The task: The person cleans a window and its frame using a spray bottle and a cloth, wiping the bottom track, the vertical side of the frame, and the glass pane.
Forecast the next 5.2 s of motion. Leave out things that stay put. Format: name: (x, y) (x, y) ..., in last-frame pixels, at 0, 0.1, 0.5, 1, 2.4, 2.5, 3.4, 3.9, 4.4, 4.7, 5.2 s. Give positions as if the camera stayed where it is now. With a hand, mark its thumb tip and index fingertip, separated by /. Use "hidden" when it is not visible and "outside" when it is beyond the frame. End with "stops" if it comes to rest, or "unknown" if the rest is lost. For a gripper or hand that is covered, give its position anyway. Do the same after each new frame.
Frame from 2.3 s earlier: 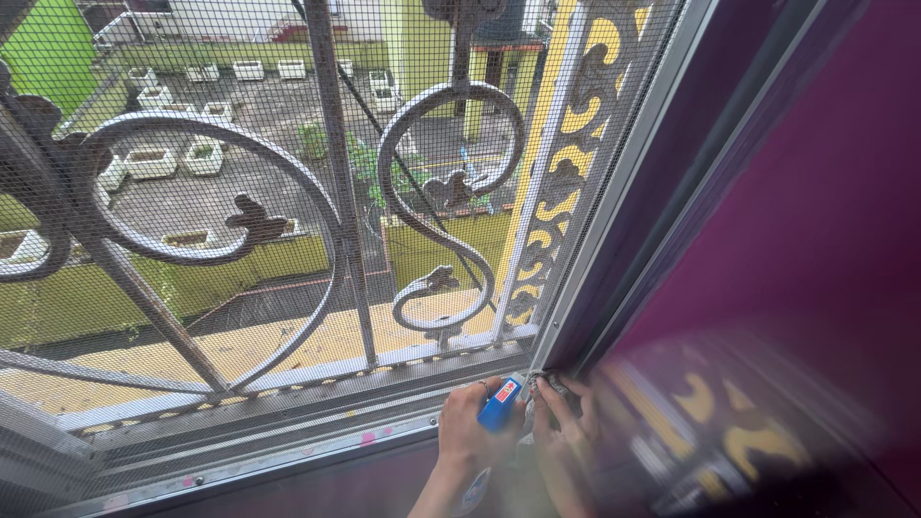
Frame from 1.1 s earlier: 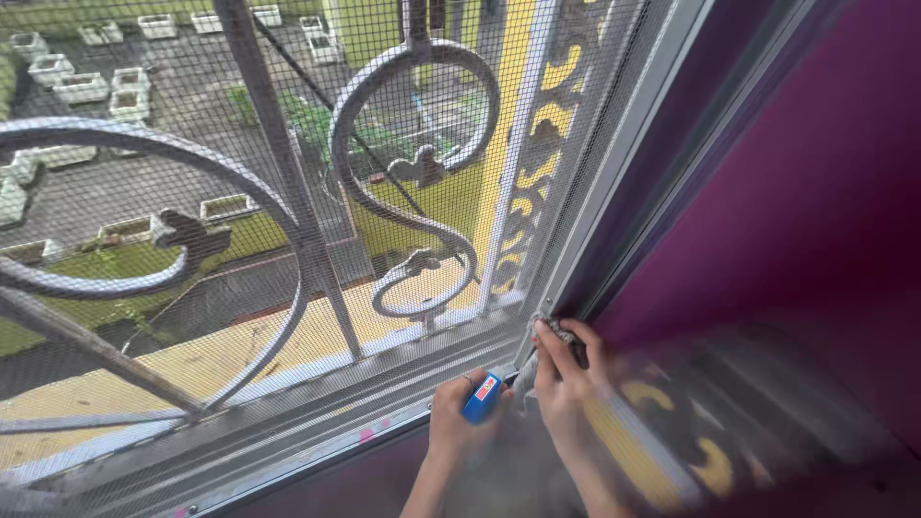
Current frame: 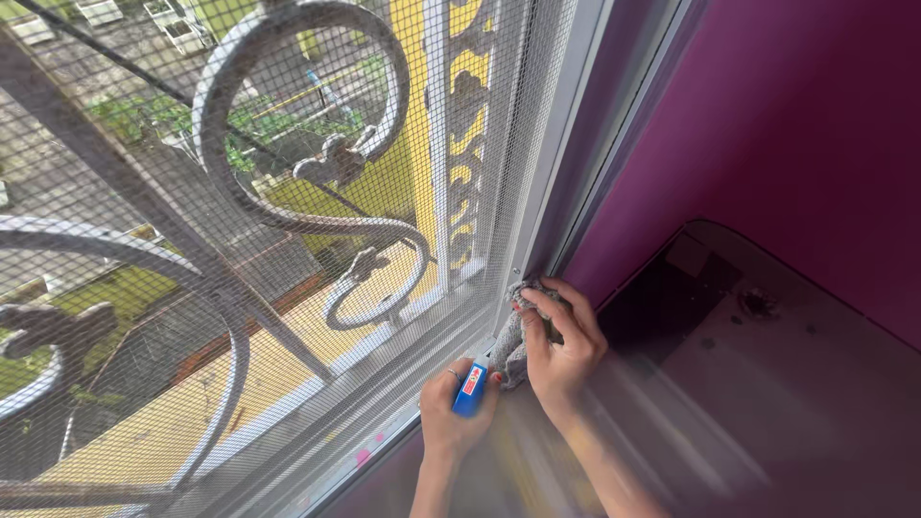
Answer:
clear spray bottle with blue trigger head: (469, 396) (470, 396) (473, 398) (471, 396) (476, 390) (476, 391) (480, 387) (478, 388) (482, 389) (480, 393) (485, 381)
grey cleaning cloth: (518, 331) (519, 329) (521, 343) (528, 318) (513, 326) (514, 319) (524, 330) (531, 302) (527, 328) (525, 325) (529, 320)
left hand: (496, 375)/(481, 368) (497, 376)/(482, 369) (501, 383)/(488, 374) (500, 379)/(486, 373) (501, 377)/(489, 373) (501, 378)/(489, 378) (506, 375)/(493, 376) (507, 375)/(494, 374) (511, 378)/(496, 375) (508, 380)/(496, 380) (513, 371)/(489, 353)
right hand: (529, 308)/(528, 291) (526, 307)/(529, 294) (517, 346)/(515, 334) (539, 299)/(542, 284) (515, 336)/(509, 322) (519, 320)/(515, 308) (517, 341)/(507, 324) (519, 313)/(513, 295) (515, 339)/(511, 323) (526, 315)/(522, 300) (530, 325)/(526, 313)

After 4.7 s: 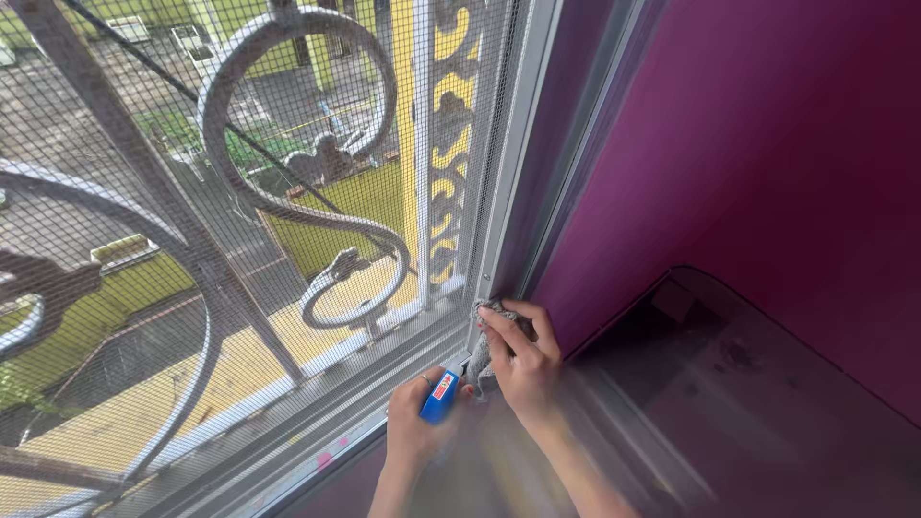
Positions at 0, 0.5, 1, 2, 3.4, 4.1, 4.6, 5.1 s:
clear spray bottle with blue trigger head: (439, 401) (445, 390) (442, 400) (461, 375) (455, 365) (451, 350) (455, 345) (460, 345)
grey cleaning cloth: (486, 334) (492, 331) (504, 318) (502, 350) (496, 275) (524, 263) (516, 314) (512, 315)
left hand: (467, 390)/(456, 389) (474, 382)/(452, 363) (472, 388)/(456, 386) (491, 355)/(471, 366) (477, 345)/(469, 337) (483, 310)/(470, 319) (487, 308)/(471, 316) (495, 310)/(477, 320)
right hand: (488, 325)/(485, 309) (493, 337)/(489, 324) (516, 286)/(530, 271) (502, 363)/(501, 337) (495, 293)/(488, 274) (511, 253)/(513, 234) (498, 305)/(499, 294) (504, 284)/(507, 269)

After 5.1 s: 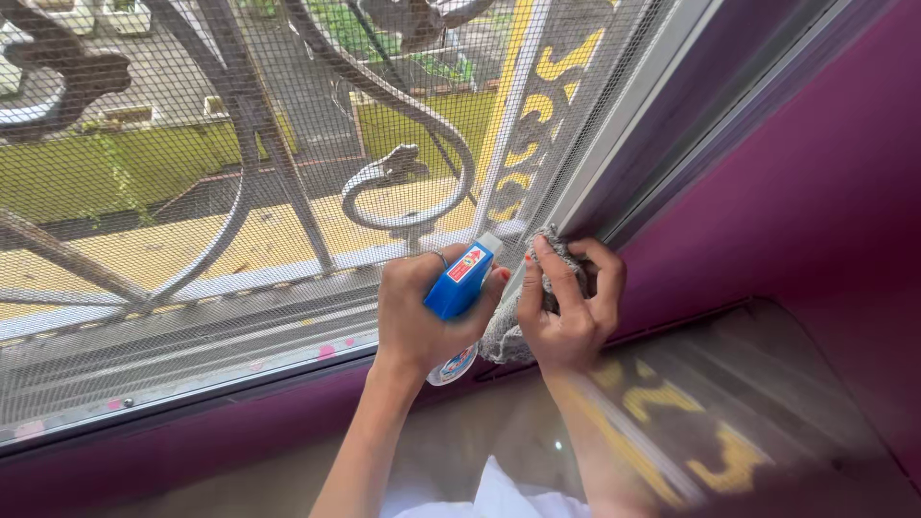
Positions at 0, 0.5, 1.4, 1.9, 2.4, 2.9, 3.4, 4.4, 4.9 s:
clear spray bottle with blue trigger head: (455, 295) (453, 292) (453, 296) (453, 293) (450, 293) (459, 299) (448, 335) (458, 353) (395, 376)
grey cleaning cloth: (527, 291) (519, 311) (524, 306) (534, 297) (531, 307) (529, 322) (523, 329) (520, 328) (485, 355)
left hand: (506, 273)/(484, 277) (503, 273)/(478, 280) (502, 272)/(475, 284) (505, 273)/(477, 281) (500, 271)/(467, 286) (508, 278)/(486, 280) (494, 322)/(476, 317) (476, 351)/(459, 342) (422, 371)/(397, 365)
right hand: (532, 256)/(540, 239) (523, 280)/(528, 265) (530, 273)/(537, 260) (548, 256)/(562, 246) (560, 261)/(577, 249) (545, 291)/(556, 280) (530, 297)/(537, 282) (511, 320)/(508, 303) (502, 317)/(508, 302)

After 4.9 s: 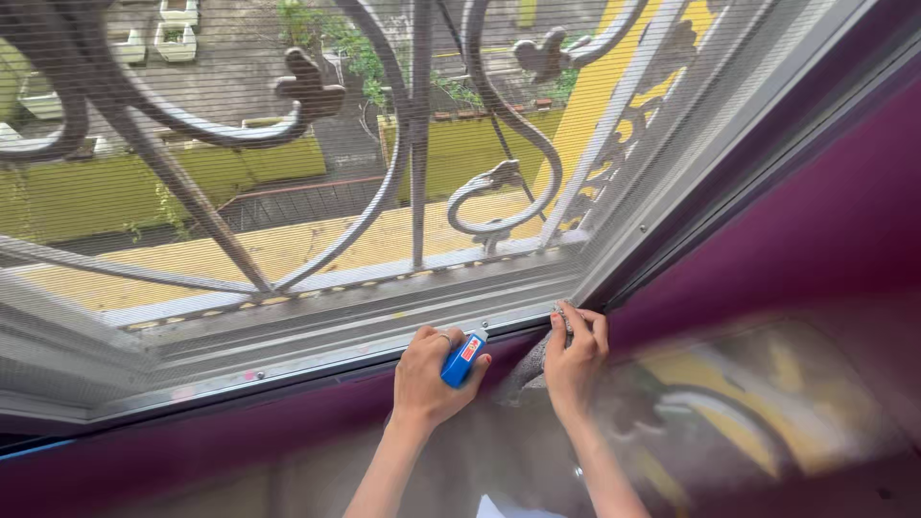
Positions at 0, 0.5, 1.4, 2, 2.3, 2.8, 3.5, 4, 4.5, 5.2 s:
clear spray bottle with blue trigger head: (459, 366) (422, 364) (464, 381) (524, 362) (493, 369) (413, 381) (395, 368) (392, 371) (389, 376) (374, 397)
grey cleaning cloth: (538, 353) (530, 364) (567, 371) (576, 380) (564, 382) (482, 386) (544, 376) (496, 387) (554, 372) (470, 389)
left hand: (485, 362)/(461, 355) (451, 368)/(444, 347) (483, 380)/(474, 363) (540, 362)/(521, 359) (508, 373)/(490, 371) (435, 376)/(432, 354) (419, 362)/(412, 343) (413, 365)/(409, 345) (411, 372)/(405, 350) (389, 396)/(376, 396)
right hand: (556, 317)/(561, 304) (541, 317)/(549, 306) (566, 321)/(569, 310) (568, 333)/(570, 319) (564, 329)/(568, 316) (487, 332)/(492, 322) (558, 317)/(565, 308) (498, 336)/(508, 323) (553, 323)/(561, 315) (464, 348)/(469, 337)

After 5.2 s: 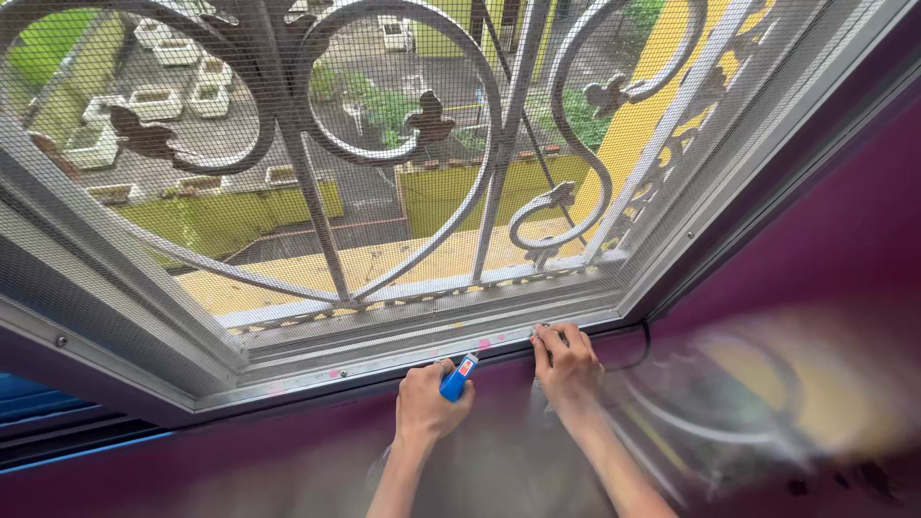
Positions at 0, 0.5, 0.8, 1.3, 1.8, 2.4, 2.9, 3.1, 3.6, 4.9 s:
clear spray bottle with blue trigger head: (455, 384) (411, 381) (397, 388) (389, 390) (393, 386) (439, 378) (490, 362) stops
grey cleaning cloth: (541, 377) (463, 375) (500, 364) (504, 366) (502, 363) (600, 347) (602, 367) (644, 356) (595, 372) (592, 364)
left hand: (469, 382)/(456, 383) (431, 368)/(416, 361) (416, 367)/(407, 360) (411, 370)/(408, 359) (411, 367)/(408, 352) (453, 366)/(447, 352) (509, 355)/(505, 341) stops
right hand: (534, 339)/(538, 329) (451, 362)/(453, 344) (496, 347)/(497, 337) (502, 361)/(503, 351) (505, 355)/(507, 346) (598, 333)/(604, 325) (610, 324)/(612, 311) (587, 328)/(588, 315) (596, 327)/(599, 317) (595, 330)/(596, 319)

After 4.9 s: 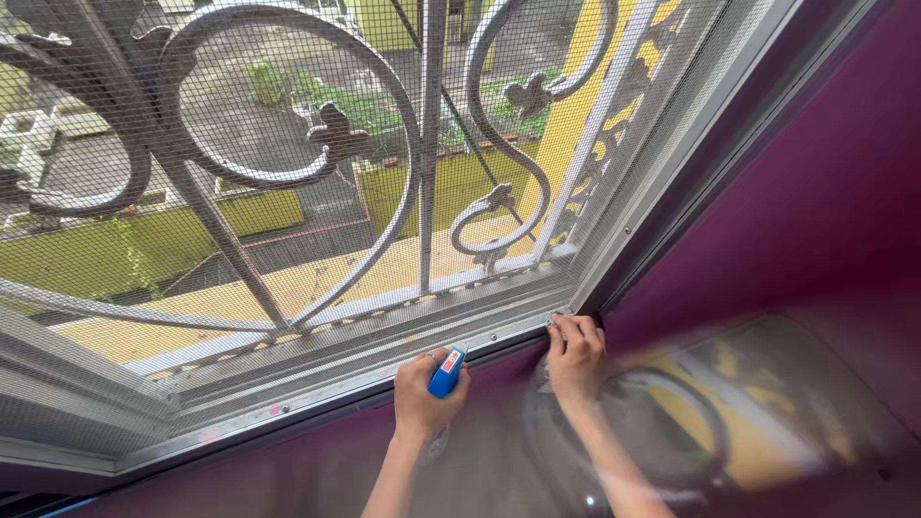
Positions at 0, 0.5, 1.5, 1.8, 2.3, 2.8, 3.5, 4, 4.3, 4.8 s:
clear spray bottle with blue trigger head: (445, 378) (443, 377) (443, 381) (452, 371) (584, 209) outside outside outside outside outside
grey cleaning cloth: (550, 363) (535, 364) (567, 347) (590, 317) (831, 107) outside outside outside outside outside
left hand: (464, 371)/(459, 359) (462, 368)/(458, 360) (462, 373)/(455, 357) (471, 367)/(462, 349) (632, 211)/(609, 193) outside outside outside outside outside
right hand: (549, 328)/(549, 316) (538, 339)/(539, 326) (563, 330)/(569, 313) (614, 301)/(620, 274) (852, 82)/outside outside unknown

